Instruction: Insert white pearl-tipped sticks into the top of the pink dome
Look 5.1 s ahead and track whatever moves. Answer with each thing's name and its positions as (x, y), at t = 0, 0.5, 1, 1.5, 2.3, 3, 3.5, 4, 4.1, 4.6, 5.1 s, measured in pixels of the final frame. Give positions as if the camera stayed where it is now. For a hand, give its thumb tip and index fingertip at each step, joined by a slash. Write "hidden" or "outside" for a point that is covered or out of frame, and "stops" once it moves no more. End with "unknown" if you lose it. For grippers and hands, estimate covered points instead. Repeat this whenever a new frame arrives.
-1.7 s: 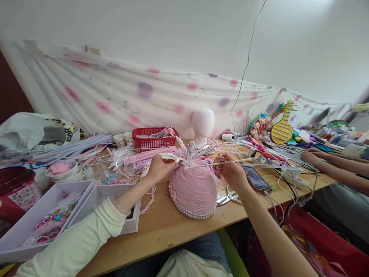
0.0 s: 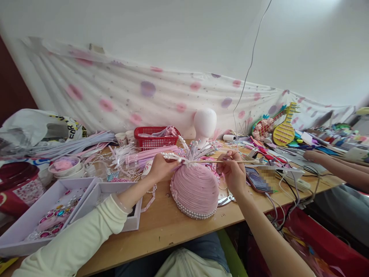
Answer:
right hand: (224, 162)/(229, 157) (219, 162)/(226, 159) (222, 163)/(230, 161) (221, 164)/(228, 162) (218, 159)/(223, 156) (216, 157)/(219, 153) (216, 155)/(220, 153) stops

